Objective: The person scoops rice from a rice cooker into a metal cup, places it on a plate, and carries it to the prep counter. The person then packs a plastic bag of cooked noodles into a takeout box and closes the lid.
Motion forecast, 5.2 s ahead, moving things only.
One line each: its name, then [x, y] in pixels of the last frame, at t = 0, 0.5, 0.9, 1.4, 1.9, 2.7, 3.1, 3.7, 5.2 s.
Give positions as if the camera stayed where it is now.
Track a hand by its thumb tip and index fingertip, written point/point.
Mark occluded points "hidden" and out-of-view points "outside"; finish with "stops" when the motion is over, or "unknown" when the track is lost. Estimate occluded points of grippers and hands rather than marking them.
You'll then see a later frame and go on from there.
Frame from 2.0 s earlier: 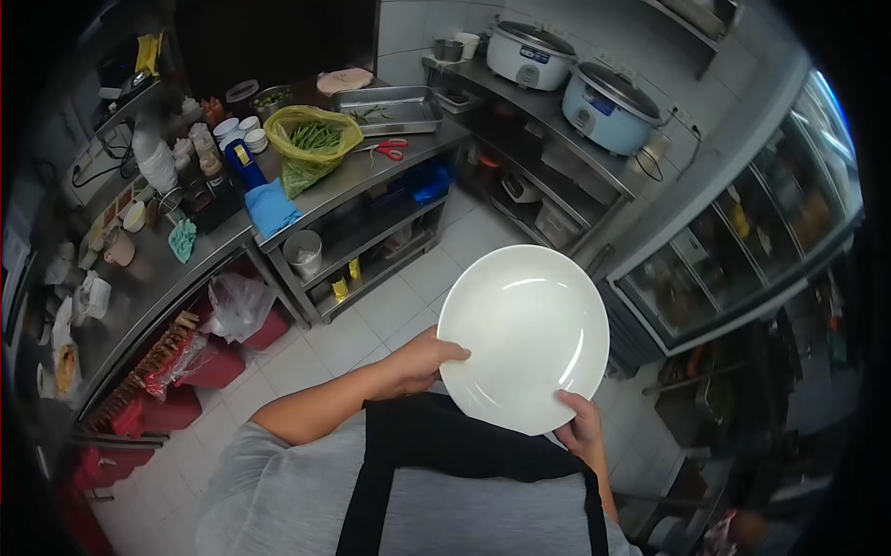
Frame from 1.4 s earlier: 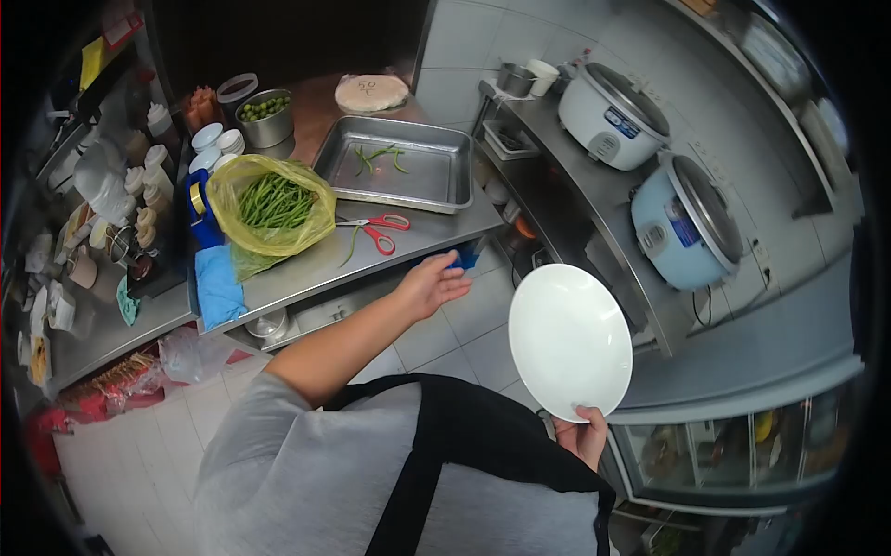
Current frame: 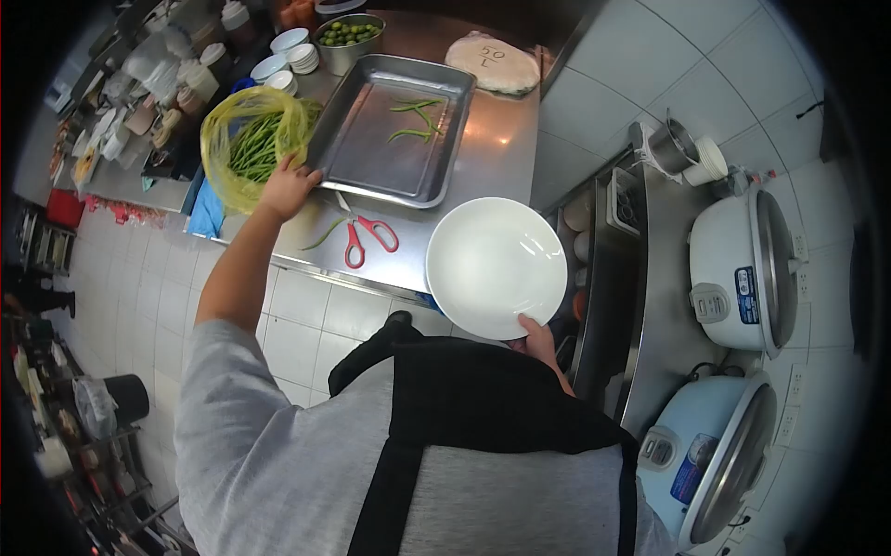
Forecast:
large white plate: [496, 268] [483, 236] [526, 229] stops
rectangular steel tray with a few green beans: [391, 129] [370, 134] [381, 131] [424, 112] stops
steel lid of the blue rice cooker: [732, 461] [732, 461] [732, 461] [736, 463] [806, 352] [783, 301] stops
white plastic rice paddle: hidden hidden hidden [692, 160] [692, 160] [692, 160] [686, 150] [727, 139] hidden
left hand: [307, 184]/[316, 176] [291, 194]/[297, 181] [329, 158]/[344, 134] [567, 167]/[574, 158] [660, 179]/[665, 176] [672, 134]/[670, 135] [674, 134]/[673, 135] [684, 134]/[687, 136] unknown
right hand: [522, 315]/[518, 301] [505, 279]/[527, 272] [739, 283]/[736, 285] [763, 466]/[771, 456] [834, 355]/[838, 343] [814, 251]/[816, 237] [696, 173]/[694, 167] [739, 150]/[739, 159] unknown

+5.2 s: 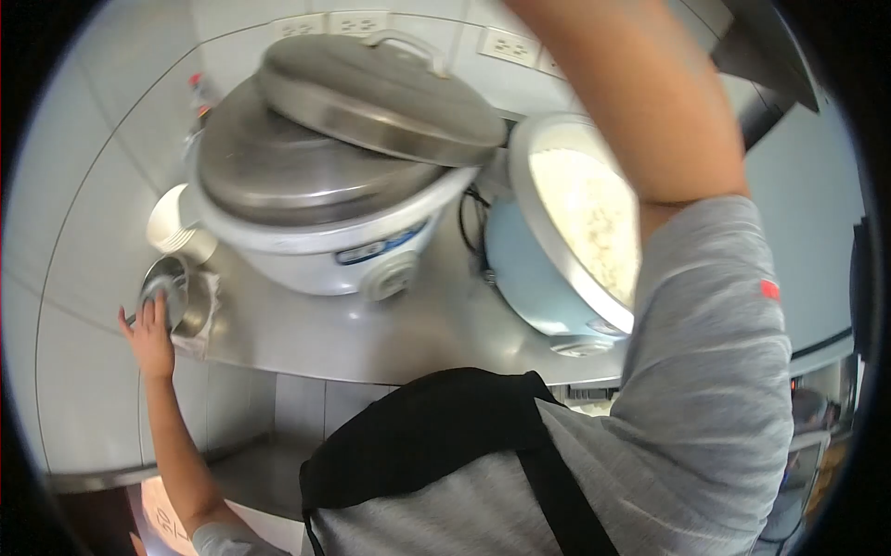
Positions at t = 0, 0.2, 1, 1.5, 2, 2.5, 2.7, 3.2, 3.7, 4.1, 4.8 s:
small metal cup: hidden [113, 332] [553, 264] [573, 211] [580, 202] [588, 201] [602, 194] [626, 158] [626, 161] [636, 166] [617, 159]
white plastic rice paddle: hidden hidden hidden [637, 173] [655, 255] [650, 272] [662, 230] [705, 169] [692, 185] [683, 203] [662, 186]

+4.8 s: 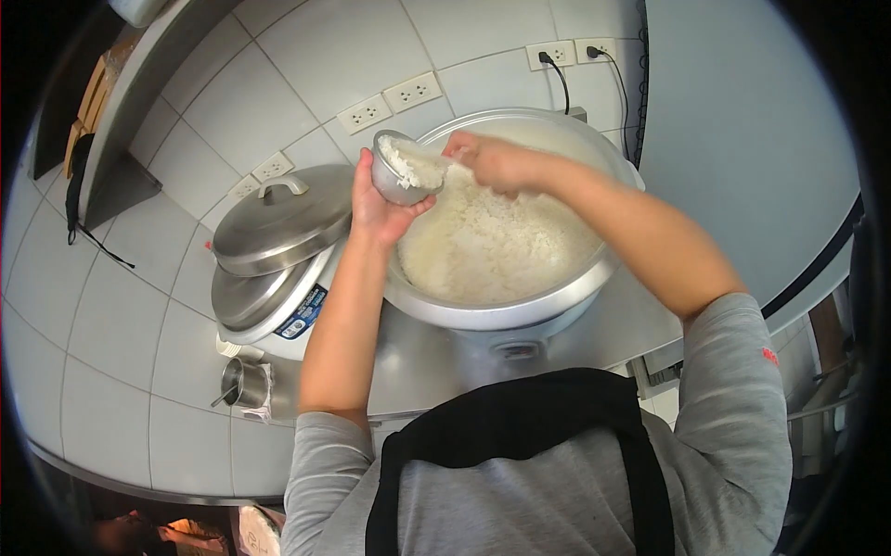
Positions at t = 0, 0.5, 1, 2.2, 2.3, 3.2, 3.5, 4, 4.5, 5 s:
steel lid of the blue rice cooker: [283, 218] [283, 218] [283, 218] [283, 218] [283, 218] [283, 218] [283, 218] [283, 218] [283, 218] [254, 241]
small metal cup: [406, 168] [397, 166] [396, 159] [394, 191] [385, 187] [271, 341] [336, 518] outside stops
white plastic rice paddle: [432, 164] [410, 157] [448, 182] [409, 187] [400, 176] [377, 167] [281, 246] [202, 378] [237, 382] [237, 382]
left hand: [360, 149]/[406, 145] [355, 156]/[403, 141] [354, 151]/[371, 124] [339, 187]/[391, 162] [332, 187]/[384, 159] [231, 360]/[248, 296] [312, 546]/[314, 522] outside [305, 499]/[316, 475] [337, 471]/[351, 448]
right hand: [457, 151]/[451, 150] [432, 173]/[422, 167] [451, 172]/[439, 176] [458, 198]/[421, 183] [447, 177]/[415, 163] [345, 172]/[329, 147] [299, 250]/[258, 221] [206, 368]/[205, 370] [180, 309]/[174, 298] [246, 173]/[237, 159]

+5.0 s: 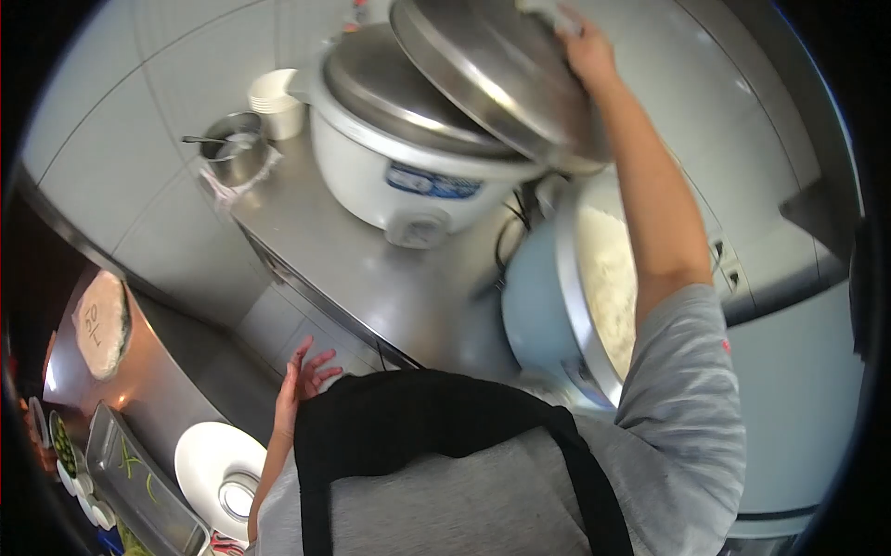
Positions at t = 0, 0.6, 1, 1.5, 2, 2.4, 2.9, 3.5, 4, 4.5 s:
large white plate: [226, 478] [226, 478] [226, 478] [226, 478] [252, 456] [169, 544] hidden hidden hidden hidden
steel lid of the blue rice cooker: [501, 76] [651, 310] [647, 306] [640, 321] stops
small metal cup: [239, 496] [239, 496] [239, 496] [239, 496] [263, 474] outside hidden hidden hidden hidden
left hand: [289, 363]/[314, 341] [403, 477]/[396, 470] [400, 516]/[395, 507] outside outside outside outside outside unknown
right hand: [565, 33]/[569, 14] [700, 272]/[699, 244] [688, 275]/[691, 244] [319, 513]/[323, 516] [301, 461]/[293, 453] outside/[225, 555] unknown

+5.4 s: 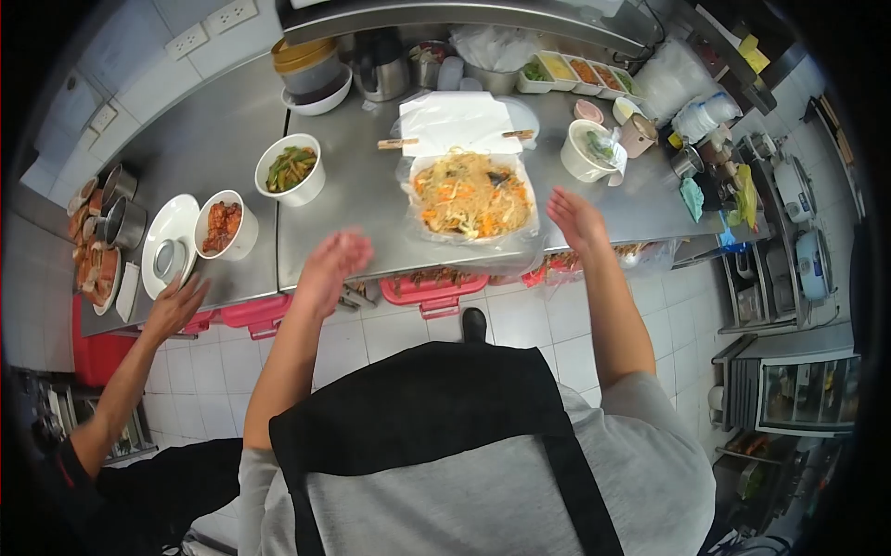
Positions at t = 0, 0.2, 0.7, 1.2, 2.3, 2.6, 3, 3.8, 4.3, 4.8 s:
wooden clothespin: [397, 143] [397, 143] [367, 156] [342, 106] [666, 190] [665, 198] stops
wooden clothespin: [518, 135] [518, 135] [514, 137] [579, 95] [665, 182] stops
left hand: [344, 237]/[357, 235] [366, 157]/[372, 166] [370, 138]/[374, 143] [351, 84]/[351, 87] [493, 195]/[469, 158] [430, 246]/[398, 207] [406, 279]/[397, 280] [432, 279]/[443, 291] [386, 225]/[405, 243] [409, 136]/[412, 114]
right hand: [564, 192]/[556, 192] [531, 147]/[526, 152] [525, 124]/[521, 135] [587, 86]/[585, 85] [672, 165]/[671, 161] [616, 199]/[616, 184] [649, 249]/[652, 239] [549, 245]/[547, 245] [605, 202]/[601, 203] [514, 141]/[523, 140]

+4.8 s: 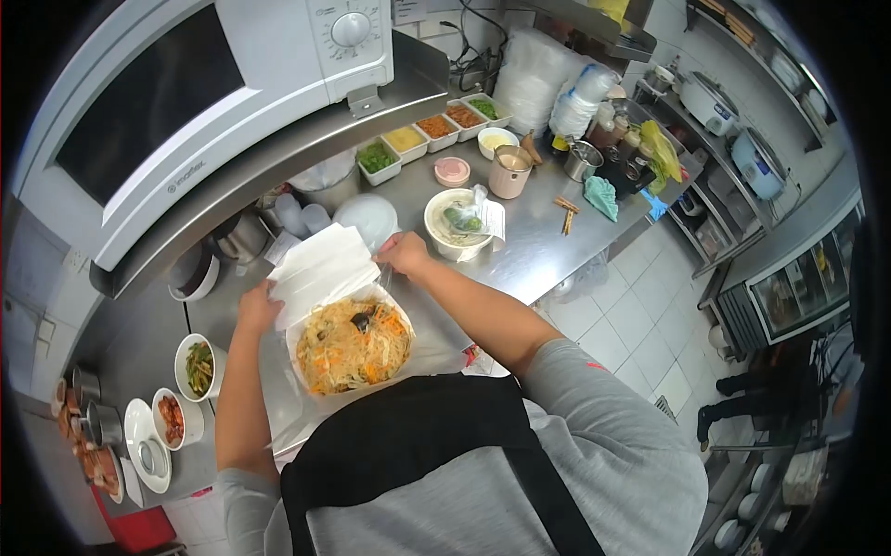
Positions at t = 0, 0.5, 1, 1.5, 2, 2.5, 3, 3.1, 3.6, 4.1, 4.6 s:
clear plastic liner with cooked noodles: [352, 345] [350, 349] [350, 359] [352, 365] [348, 361] [352, 357] [350, 349] [352, 347] [357, 346] [354, 347] [349, 353]
left hand: [277, 301]/[271, 277] [265, 356]/[272, 341] [278, 392]/[289, 370] [264, 373]/[275, 352] [262, 373]/[272, 348] [310, 428]/[323, 403] [296, 363]/[301, 370] [296, 361]/[293, 363] [305, 369]/[311, 343] [293, 365]/[301, 340] [283, 351]/[302, 334]
right hand: [373, 260]/[384, 250] [386, 277]/[378, 269] [401, 316]/[390, 313] [391, 290]/[378, 289] [352, 289]/[339, 288] [424, 376]/[395, 362] [354, 309]/[365, 301] [353, 301]/[366, 293] [366, 272]/[371, 267] [387, 315]/[378, 309] [333, 356]/[313, 357]

